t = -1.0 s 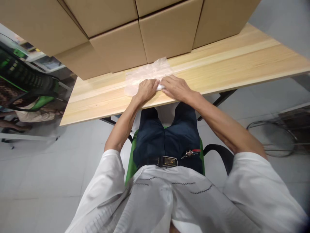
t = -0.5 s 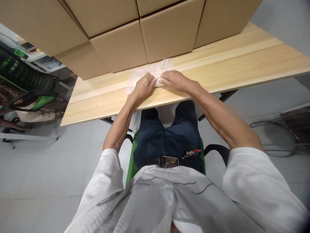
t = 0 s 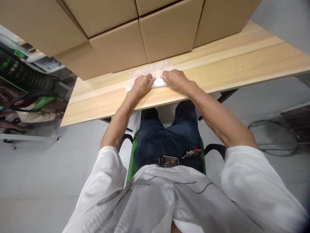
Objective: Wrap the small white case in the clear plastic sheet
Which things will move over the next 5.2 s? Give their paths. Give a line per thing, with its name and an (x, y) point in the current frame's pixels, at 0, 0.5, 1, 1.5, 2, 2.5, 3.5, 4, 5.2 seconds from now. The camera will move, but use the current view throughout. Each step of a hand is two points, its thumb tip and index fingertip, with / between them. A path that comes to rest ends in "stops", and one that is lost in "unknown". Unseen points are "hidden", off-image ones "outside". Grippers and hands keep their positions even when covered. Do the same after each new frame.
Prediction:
clear plastic sheet: (151, 76) (148, 78) (148, 77) (148, 77) (149, 80) (150, 80) (147, 82) (147, 80) (150, 83)
left hand: (153, 78)/(152, 82) (130, 82)/(131, 83) (163, 87)/(162, 83) (160, 87)/(160, 82) (157, 85)/(156, 86) (154, 78)/(153, 85) (136, 79)/(135, 82) (154, 87)/(156, 79) (144, 83)/(145, 85)
right hand: (159, 77)/(162, 80) (161, 78)/(162, 79) (160, 78)/(163, 79) (163, 85)/(158, 81) (162, 85)/(161, 85) (163, 78)/(167, 81) (156, 87)/(155, 83) (154, 86)/(155, 82) (156, 74)/(160, 77)

